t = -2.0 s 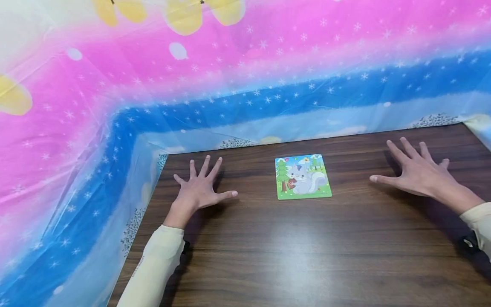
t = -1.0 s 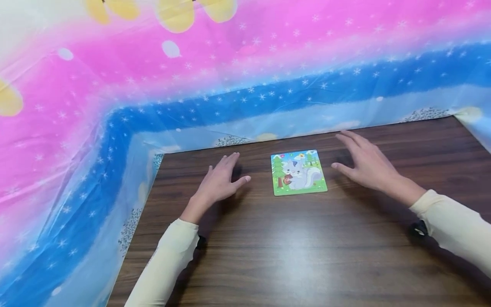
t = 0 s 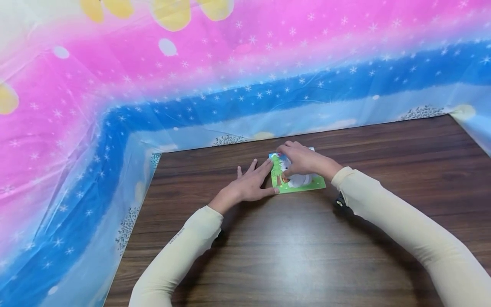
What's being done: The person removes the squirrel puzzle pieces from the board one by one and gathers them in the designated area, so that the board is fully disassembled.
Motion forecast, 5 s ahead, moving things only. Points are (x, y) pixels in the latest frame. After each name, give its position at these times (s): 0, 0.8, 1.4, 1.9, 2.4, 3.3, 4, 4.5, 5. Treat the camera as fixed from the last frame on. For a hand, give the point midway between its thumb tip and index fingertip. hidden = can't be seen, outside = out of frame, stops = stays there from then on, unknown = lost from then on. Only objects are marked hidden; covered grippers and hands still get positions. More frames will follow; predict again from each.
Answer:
green tree corner puzzle piece: (281, 161) (280, 161) (281, 160) (279, 159) (279, 159) (299, 155) (334, 153) (333, 153) hidden
right hand: (273, 163) (272, 166) (273, 162) (274, 161) (275, 159) (293, 155) (326, 153) (326, 153) (296, 154)

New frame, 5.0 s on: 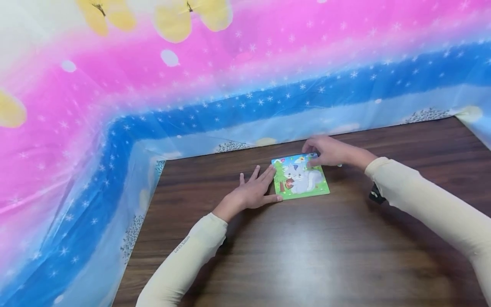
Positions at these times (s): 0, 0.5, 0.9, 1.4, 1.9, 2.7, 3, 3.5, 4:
blue sky edge puzzle piece: (298, 163) (298, 163) (297, 164) (298, 163) (299, 161) (355, 154) (356, 157) (356, 156) hidden
right hand: (298, 159) (288, 166) (288, 164) (289, 164) (290, 161) (345, 155) (347, 157) (345, 154) (308, 159)

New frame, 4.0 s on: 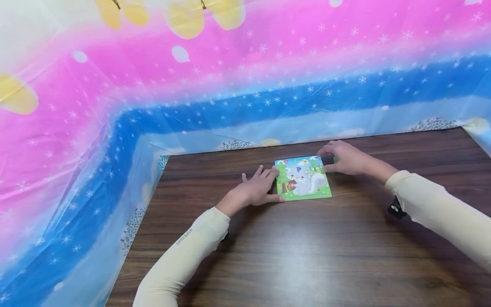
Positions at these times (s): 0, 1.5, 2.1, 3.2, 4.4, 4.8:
green and blue corner puzzle piece: (315, 165) (315, 165) (315, 164) (325, 159) (384, 161) (384, 161)
right hand: (312, 161) (303, 165) (303, 166) (317, 159) (373, 159) (345, 153)

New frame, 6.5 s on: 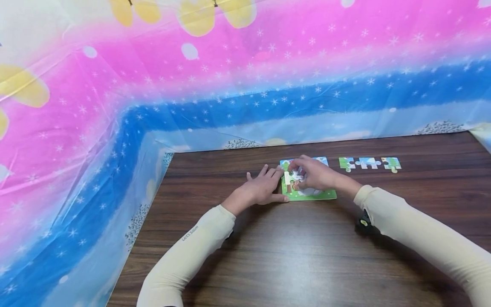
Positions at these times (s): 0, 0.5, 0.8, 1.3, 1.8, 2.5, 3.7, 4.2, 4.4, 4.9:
green and white edge puzzle piece: (293, 177) (293, 177) (294, 176) (326, 172) (353, 180) (351, 182) hidden hidden hidden hidden
gray squirrel center puzzle piece: (308, 178) (308, 178) (308, 178) (308, 178) (308, 178) (308, 178) (307, 178) (306, 178) (307, 176) (321, 176)
right hand: (287, 179) (287, 178) (287, 177) (315, 173) (341, 180) (333, 175) (299, 174) (299, 174) (299, 174) (313, 171)

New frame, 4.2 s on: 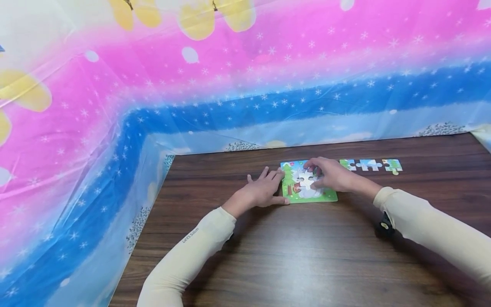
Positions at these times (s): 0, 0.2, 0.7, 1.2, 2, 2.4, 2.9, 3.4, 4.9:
gray squirrel center puzzle piece: (307, 180) (307, 178) (321, 178) (372, 180) (376, 185) stops
right hand: (300, 176) (300, 176) (314, 173) (361, 176) (364, 181) (356, 174) (322, 174) (312, 178) (310, 177)

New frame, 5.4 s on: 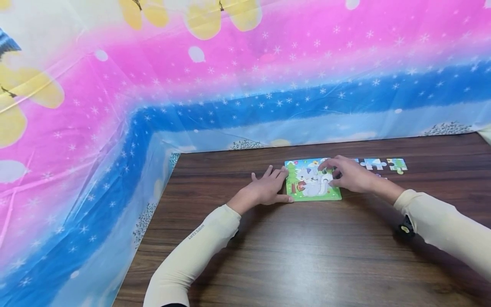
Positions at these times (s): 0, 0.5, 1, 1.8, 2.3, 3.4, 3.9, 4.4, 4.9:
squirrel tail edge puzzle piece: (325, 176) (330, 177) (370, 172) (405, 182) (403, 185) stops
right hand: (315, 175) (322, 175) (360, 169) (393, 179) (394, 181) (318, 181) (294, 185) stops

